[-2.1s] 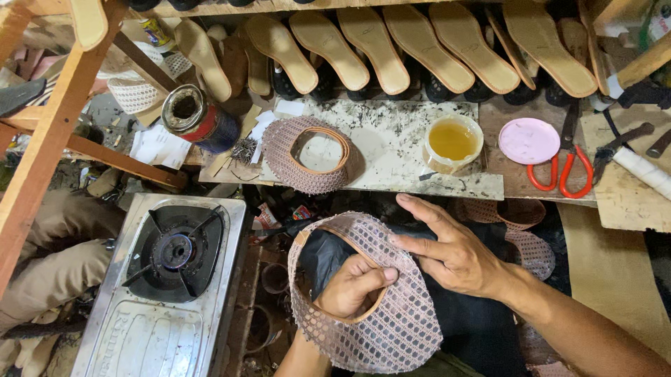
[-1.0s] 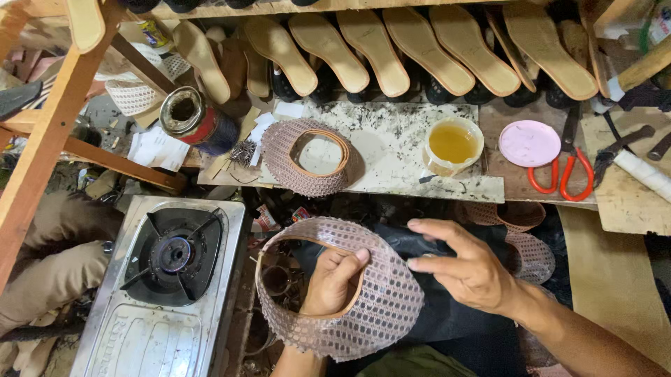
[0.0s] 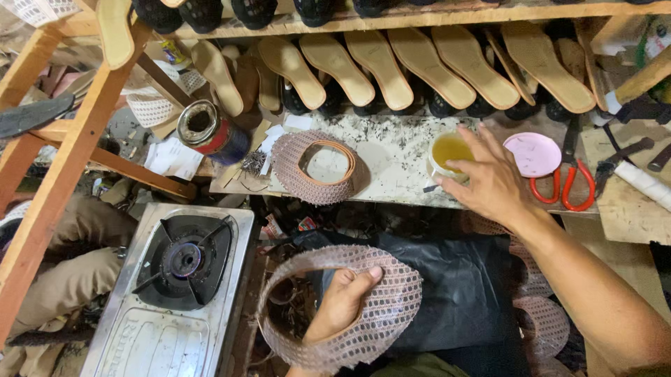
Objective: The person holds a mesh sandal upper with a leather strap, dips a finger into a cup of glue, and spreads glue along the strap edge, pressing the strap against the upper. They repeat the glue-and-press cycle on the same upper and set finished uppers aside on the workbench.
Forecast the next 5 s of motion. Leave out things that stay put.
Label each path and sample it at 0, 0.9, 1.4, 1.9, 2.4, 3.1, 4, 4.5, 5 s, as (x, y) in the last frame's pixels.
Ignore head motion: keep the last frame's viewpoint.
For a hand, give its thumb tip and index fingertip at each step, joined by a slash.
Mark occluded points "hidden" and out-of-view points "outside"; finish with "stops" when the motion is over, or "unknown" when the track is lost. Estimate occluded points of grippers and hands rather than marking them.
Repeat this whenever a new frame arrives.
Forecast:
pink mesh sandal upper: (344, 306) (360, 306) (352, 302) (341, 297) (344, 299) (336, 295) (329, 298) (330, 290) (324, 288)
left hand: (378, 270)/(394, 275) (399, 291)/(413, 285) (388, 276)/(404, 276) (376, 261)/(394, 264) (379, 266)/(395, 265) (363, 258)/(377, 246) (364, 261)/(376, 254) (366, 256)/(382, 248) (360, 251)/(371, 240)
right hand: (440, 186)/(450, 165) (432, 275)/(399, 264) (439, 280)/(414, 273) (434, 275)/(417, 266) (430, 273)/(411, 261) (426, 272)/(404, 252) (447, 189)/(455, 179) (430, 267)/(408, 256) (428, 272)/(405, 259)

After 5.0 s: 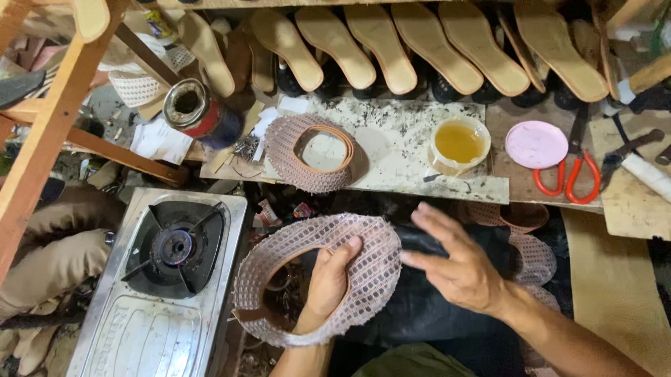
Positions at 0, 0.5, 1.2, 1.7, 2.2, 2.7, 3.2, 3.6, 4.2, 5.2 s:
pink mesh sandal upper: (320, 279) (317, 288) (322, 284) (329, 285) (332, 284) (326, 284) (322, 295) (333, 274) (428, 248) outside
left hand: (357, 242)/(369, 230) (353, 242)/(365, 230) (361, 249)/(376, 241) (367, 255)/(383, 245) (365, 243)/(379, 234) (355, 236)/(369, 228) (346, 236)/(355, 228) (305, 229)/(291, 210) (356, 238)/(345, 204) (353, 233)/(357, 223)
right hand: (426, 264)/(403, 252) (451, 196)/(445, 177) (433, 245)/(428, 230) (438, 255)/(416, 251) (426, 261)/(411, 246) (411, 275)/(399, 252) (418, 262)/(407, 235) (395, 347)/(408, 259) (426, 318)/(460, 263) outside

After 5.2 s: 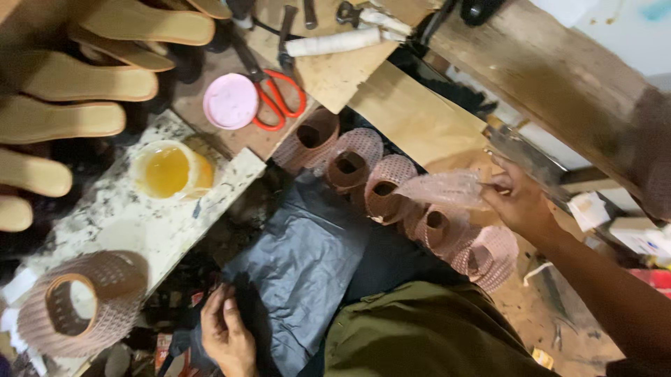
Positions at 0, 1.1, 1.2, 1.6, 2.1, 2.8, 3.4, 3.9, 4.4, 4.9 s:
pink mesh sandal upper: (446, 190) (372, 154) (362, 153) (340, 136) (349, 143) (344, 148) (325, 175) stops
pink mesh sandal upper: (82, 304) (82, 304) (82, 304) (82, 304) (82, 304) (82, 304) (82, 304) (135, 295) (227, 309) (252, 338)
left hand: (227, 296)/(222, 284) (234, 301)/(234, 290) (232, 300)/(231, 288) (231, 302)/(229, 289) (240, 301)/(240, 292) (238, 308)/(239, 295) (183, 307)/(132, 306) (184, 338)/(196, 338) (266, 308)/(243, 305) (262, 291)/(276, 282)
right hand: (479, 188)/(492, 152) (369, 167)/(375, 149) (364, 171)/(368, 148) (331, 158)/(346, 123) (332, 163)/(348, 150) (333, 166)/(346, 156) (356, 169)/(353, 152) (331, 176)/(321, 154) (276, 269)/(245, 220) (252, 292)/(197, 257)

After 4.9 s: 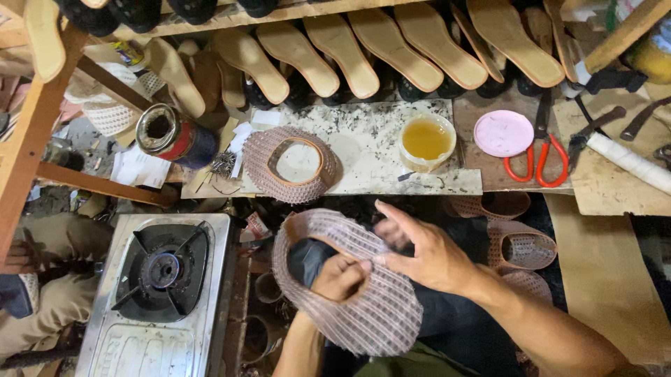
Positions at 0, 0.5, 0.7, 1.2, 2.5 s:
pink mesh sandal upper: (351, 285) (250, 300) (311, 307) (333, 282) (354, 283)
left hand: (369, 261)/(378, 266) (303, 240)/(307, 233) (327, 253)/(332, 250) (349, 249)/(350, 225) (334, 245)/(331, 225)
right hand: (382, 259)/(379, 202) (401, 192)/(406, 169) (411, 169)/(423, 139) (400, 265)/(387, 245) (422, 207)/(405, 191)

